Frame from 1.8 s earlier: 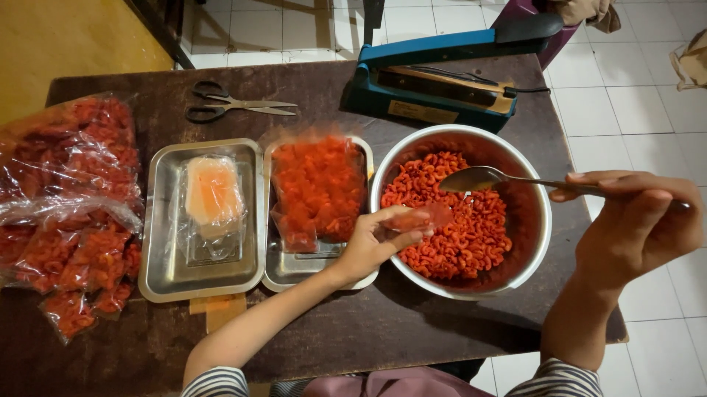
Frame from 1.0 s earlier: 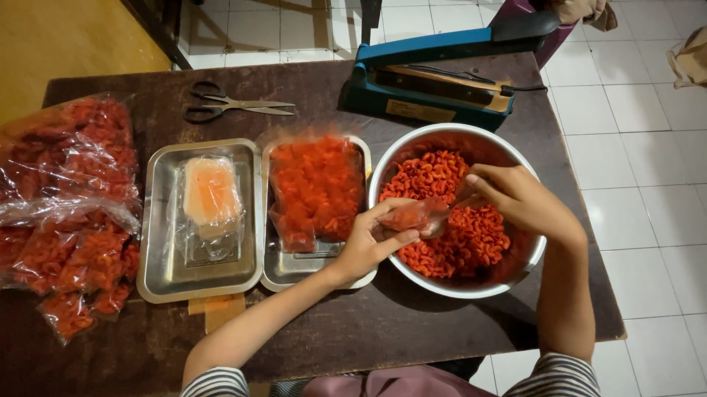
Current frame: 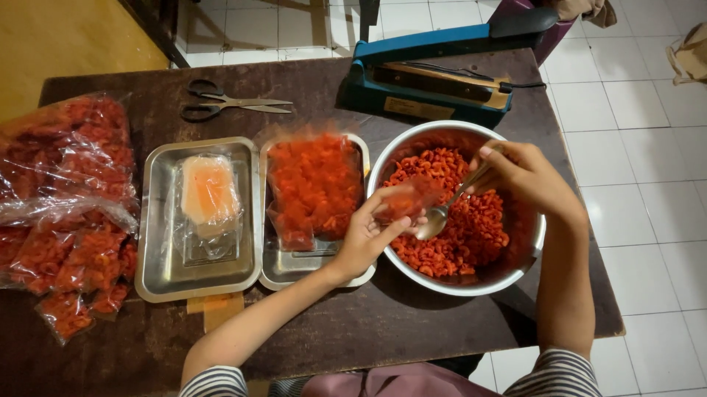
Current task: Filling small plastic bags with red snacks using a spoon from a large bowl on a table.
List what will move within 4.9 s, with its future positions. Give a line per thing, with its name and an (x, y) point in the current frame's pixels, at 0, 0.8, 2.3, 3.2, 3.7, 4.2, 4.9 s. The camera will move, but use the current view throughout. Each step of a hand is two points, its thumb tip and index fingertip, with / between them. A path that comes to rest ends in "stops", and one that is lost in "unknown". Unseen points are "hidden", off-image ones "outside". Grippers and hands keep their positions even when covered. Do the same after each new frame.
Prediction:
metal spoon: (458, 192) (451, 188) (461, 185) (528, 173) (530, 163) (534, 158) (536, 156)
right hand: (481, 150)/(468, 169) (453, 160)/(448, 173) (485, 139)/(474, 159) (609, 129)/(579, 157) (619, 127)/(581, 150) (624, 125)/(586, 147) (628, 128)/(589, 150)

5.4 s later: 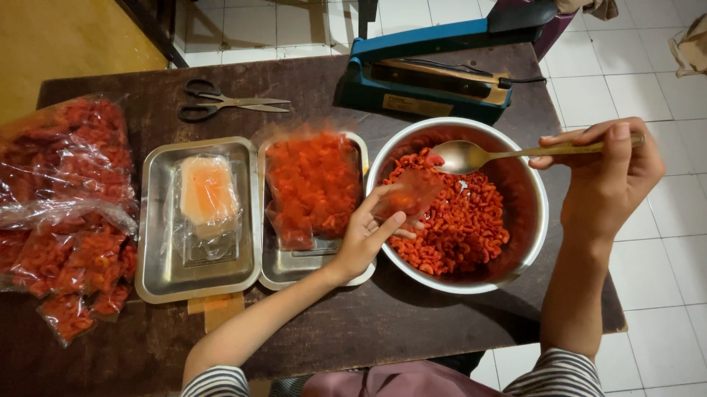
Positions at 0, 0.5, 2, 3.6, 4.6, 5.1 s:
metal spoon: (530, 152) (520, 160) (544, 171) (482, 194) (456, 208) (454, 197)
small clear plastic bag of red snacks: (409, 196) (408, 197) (416, 204) (465, 169) (420, 202) (400, 180)
left hand: (402, 216)/(406, 187) (404, 216)/(407, 185) (405, 217)/(414, 198) (540, 358)/(541, 345) (423, 223)/(425, 197) (409, 198)/(412, 179)
right hand: (616, 124)/(580, 144) (601, 130)/(567, 150) (641, 199)/(594, 177) (488, 186)/(488, 174) (442, 207)/(430, 201) (453, 180)/(450, 190)

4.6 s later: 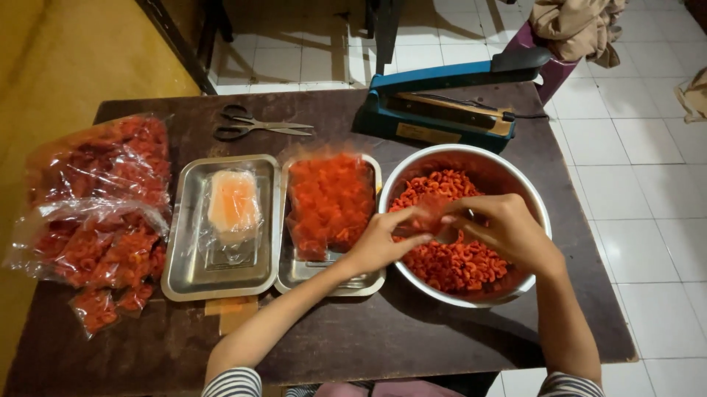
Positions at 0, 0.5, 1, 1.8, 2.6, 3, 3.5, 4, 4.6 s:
metal spoon: (462, 221) (459, 212) (455, 214) (464, 204) (460, 211) (471, 205) (482, 193) (473, 203) (491, 191)
small clear plastic bag of red snacks: (429, 216) (410, 196) (412, 197) (412, 198) (412, 203) stops
left hand: (431, 237)/(433, 213) (419, 212)/(422, 196) (418, 213)/(420, 192) (413, 210)/(419, 190) (412, 206)/(421, 196) (412, 206)/(421, 193) (413, 209)/(422, 195) (414, 209)/(422, 196) (407, 207)/(422, 199)
right hand: (448, 220)/(438, 213) (459, 196)/(457, 206) (462, 182)/(456, 206) (485, 164)/(477, 182) (469, 175)/(462, 195) (493, 163)/(483, 184) (495, 161)/(485, 182) (476, 171)/(472, 191) (527, 146)/(520, 168)

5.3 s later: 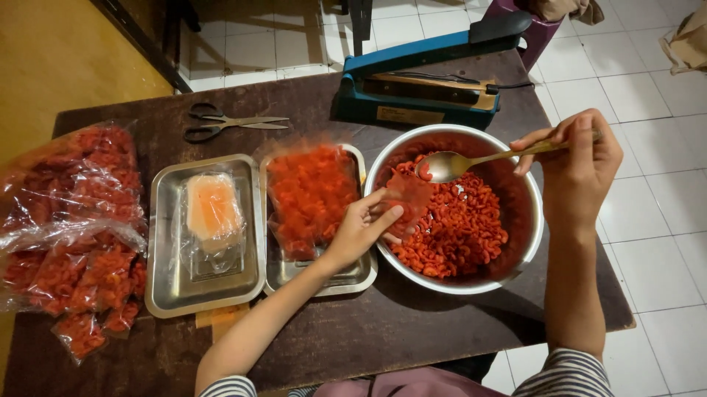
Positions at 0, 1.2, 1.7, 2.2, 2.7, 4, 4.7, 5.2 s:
metal spoon: (503, 154) (480, 184) (483, 184) (516, 168) (500, 170) (465, 231) (450, 244) (453, 243)
left hand: (401, 213)/(408, 198) (409, 223)/(414, 199) (409, 223)/(414, 204) stops
right hand: (575, 115)/(559, 146) (543, 185)/(516, 190) (541, 186)/(510, 187) (617, 165)/(568, 161) (542, 140)/(521, 156) (470, 236)/(459, 229) (449, 250)/(442, 241) (455, 251)/(451, 240)

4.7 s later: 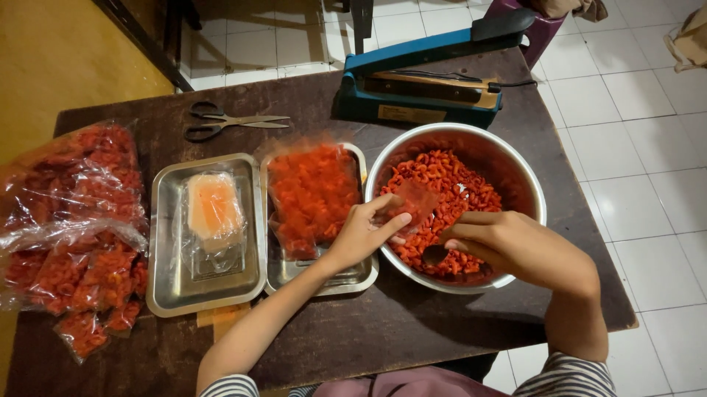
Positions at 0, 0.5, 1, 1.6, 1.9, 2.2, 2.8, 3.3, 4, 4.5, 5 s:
metal spoon: (451, 245) (454, 244) (436, 256) (445, 244) (445, 234) (447, 227) (448, 203) (443, 199) (459, 193) (467, 189) (442, 201)
right hand: (450, 251)/(443, 241) (456, 251)/(452, 240) (436, 248)/(437, 253) (440, 241)/(440, 241) (447, 231)/(447, 229) (448, 224)/(446, 223) (458, 201)/(458, 202) (446, 178)/(451, 191) (463, 165)/(466, 172) (482, 153)/(477, 172) (442, 182)/(445, 192)

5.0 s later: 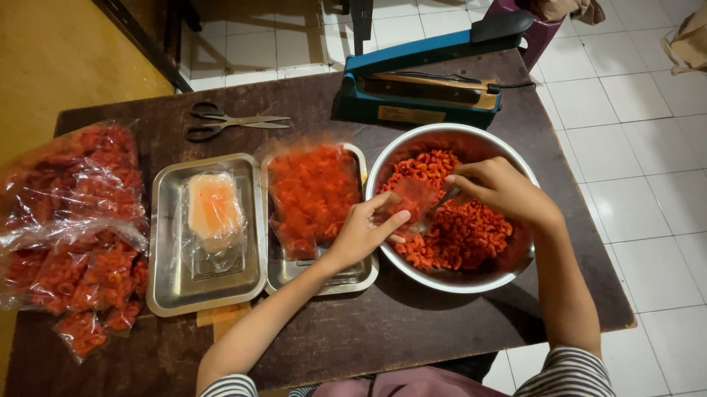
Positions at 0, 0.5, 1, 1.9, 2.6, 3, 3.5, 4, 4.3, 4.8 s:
metal spoon: (443, 200) (456, 195) (476, 188) (504, 164) (489, 166) (495, 156) (444, 203) (451, 199) stops
left hand: (411, 215)/(410, 203) (410, 215)/(408, 202) (409, 216)/(414, 200) (409, 218)/(414, 203) (411, 220)/(400, 187) (407, 215)/(411, 199) (411, 210)/(407, 191) stops
right hand: (443, 181)/(445, 191) (462, 171)/(463, 177) (494, 155)/(485, 167) (554, 132)/(534, 148) (553, 177)/(529, 164) (526, 146)/(513, 148) (445, 182)/(446, 193) (454, 173)/(453, 181) stops

